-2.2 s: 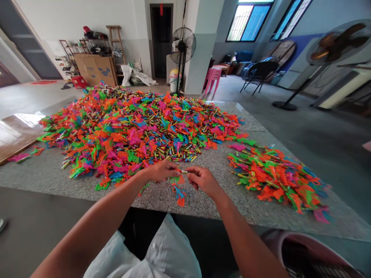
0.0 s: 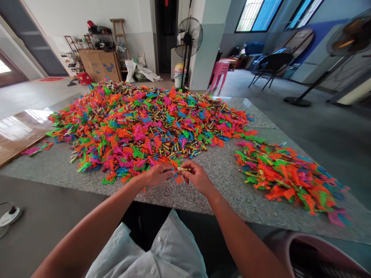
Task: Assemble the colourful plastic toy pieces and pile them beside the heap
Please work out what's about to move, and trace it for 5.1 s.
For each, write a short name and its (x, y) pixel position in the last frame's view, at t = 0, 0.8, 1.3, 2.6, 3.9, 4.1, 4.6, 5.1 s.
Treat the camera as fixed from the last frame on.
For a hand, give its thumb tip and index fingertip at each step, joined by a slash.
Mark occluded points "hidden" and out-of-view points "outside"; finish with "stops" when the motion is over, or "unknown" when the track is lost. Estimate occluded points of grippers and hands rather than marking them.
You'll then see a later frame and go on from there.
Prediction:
blue and orange plastic toy piece: (176, 174) (177, 179) (179, 186) (192, 184) hidden hidden hidden hidden
gold foil tube: (183, 169) (185, 173) (189, 181) (202, 182) hidden hidden hidden hidden
green and orange plastic toy piece: hidden hidden hidden hidden (174, 158) (181, 160) (178, 171) (177, 172)
left hand: (176, 173)/(169, 178) (177, 175)/(169, 180) (181, 179)/(171, 184) (186, 174)/(181, 179) (172, 162)/(171, 162) (179, 164)/(172, 164) (179, 172)/(180, 164) (175, 173)/(180, 166)
right hand: (180, 171)/(182, 170) (181, 176)/(182, 174) (184, 184)/(184, 182) (200, 183)/(196, 178) (187, 161)/(187, 162) (183, 165)/(182, 166) (185, 165)/(183, 162) (187, 167)/(183, 166)

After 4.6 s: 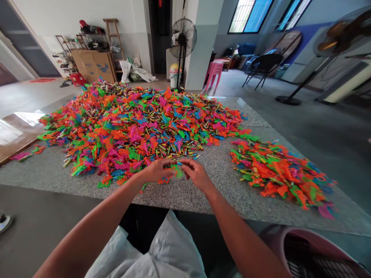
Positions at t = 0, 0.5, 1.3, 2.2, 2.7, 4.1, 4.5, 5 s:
green and orange plastic toy piece: (175, 171) (174, 172) (218, 150) hidden hidden hidden hidden hidden
blue and orange plastic toy piece: (163, 180) (163, 180) (165, 176) (165, 160) (171, 160) hidden hidden hidden
left hand: (176, 172)/(176, 165) (172, 173)/(177, 166) (168, 171)/(168, 166) (171, 163)/(167, 163) (176, 164)/(173, 165) (172, 159)/(172, 155) (180, 150)/(179, 143) (175, 145)/(173, 144)
right hand: (182, 165)/(180, 163) (183, 168)/(180, 167) (227, 159)/(226, 162) (181, 167)/(182, 168) (181, 168)/(180, 168) (247, 151)/(243, 151) (197, 160)/(195, 154) (194, 166)/(194, 167)

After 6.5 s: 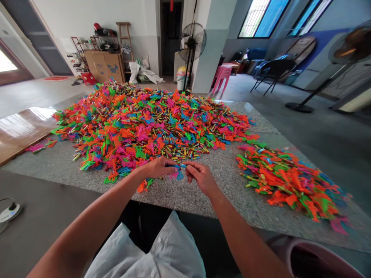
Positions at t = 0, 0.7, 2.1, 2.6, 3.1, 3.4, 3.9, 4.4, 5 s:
pink and blue plastic toy piece: (176, 173) (194, 179) hidden hidden hidden hidden hidden hidden hidden
silver-blue foil tube: (183, 166) (206, 176) hidden hidden hidden hidden hidden hidden hidden
left hand: (177, 171)/(174, 175) (182, 169)/(181, 169) (156, 149)/(156, 147) (163, 163)/(166, 152) (166, 161)/(172, 158) (166, 154)/(169, 153) (174, 163)/(172, 160) (173, 165)/(171, 164) (175, 167)/(172, 165)
right hand: (187, 167)/(182, 165) (206, 176)/(204, 176) (197, 169)/(197, 170) (183, 173)/(182, 173) (183, 172)/(182, 170) (187, 171)/(186, 169) (184, 167)/(182, 167) (183, 169)/(182, 168) (182, 171)/(181, 168)

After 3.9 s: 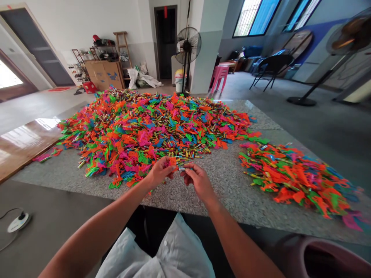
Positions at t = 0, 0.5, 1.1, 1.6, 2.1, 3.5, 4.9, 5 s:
orange and blue plastic toy piece: (172, 163) (173, 165) (174, 166) (180, 172) hidden hidden hidden hidden
left hand: (176, 165)/(174, 162) (175, 167)/(173, 166) (177, 169)/(174, 168) (177, 171)/(177, 167) (157, 171)/(159, 163) (172, 174)/(172, 178) (160, 182)/(157, 176) (159, 181)/(157, 174)
right hand: (186, 169)/(184, 168) (185, 170)/(184, 169) (184, 172)/(183, 170) (189, 174)/(189, 172) (200, 163)/(199, 162) (178, 170)/(177, 169) (171, 181)/(169, 179) (171, 179)/(171, 181)

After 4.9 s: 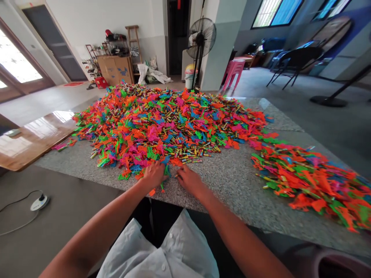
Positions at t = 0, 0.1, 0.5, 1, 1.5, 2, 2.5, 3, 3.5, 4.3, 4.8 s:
green and blue plastic toy piece: (166, 166) (167, 165) (169, 162) (173, 164) (175, 168) (238, 152) hidden hidden hidden hidden hidden
gold foil tube: hidden hidden (184, 170) (184, 166) (184, 172) (244, 162) hidden hidden hidden hidden hidden
orange plastic toy piece: (152, 192) (152, 192) (152, 192) (152, 192) (152, 192) (152, 192) (150, 182) (138, 181) (139, 179) (145, 178) (155, 180)
left hand: (168, 177)/(165, 171) (167, 177)/(166, 169) (173, 166)/(170, 165) (177, 165)/(171, 169) (180, 167)/(173, 171) (160, 170)/(159, 168) (155, 185)/(152, 181) (157, 177)/(154, 176) (161, 175)/(159, 176) (164, 174)/(159, 179) (170, 177)/(167, 183)
right hand: (179, 177)/(177, 175) (179, 175)/(179, 177) (185, 171)/(187, 170) (186, 168)/(185, 166) (183, 175)/(185, 174) (240, 161)/(240, 161) (167, 176)/(164, 173) (170, 169)/(171, 168) (169, 176)/(167, 173) (172, 173)/(170, 174) (176, 170)/(175, 172)

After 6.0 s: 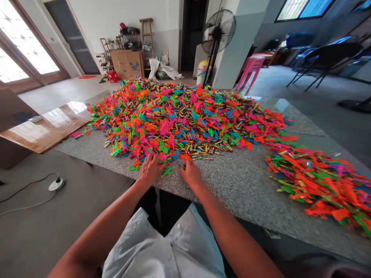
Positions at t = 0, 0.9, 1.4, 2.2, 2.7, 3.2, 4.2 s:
pink and green plastic toy piece: hidden (174, 157) (174, 158) (285, 147) hidden hidden hidden
left hand: (163, 165)/(160, 157) (176, 162)/(176, 164) (177, 162)/(177, 166) (156, 166)/(154, 163) (163, 170)/(157, 159) (159, 164)/(155, 166) (166, 163)/(165, 166)
right hand: (183, 167)/(183, 164) (182, 168)/(181, 165) (182, 172)/(179, 168) (257, 160)/(253, 159) (179, 163)/(175, 162) (181, 154)/(182, 157) (173, 160)/(174, 160)

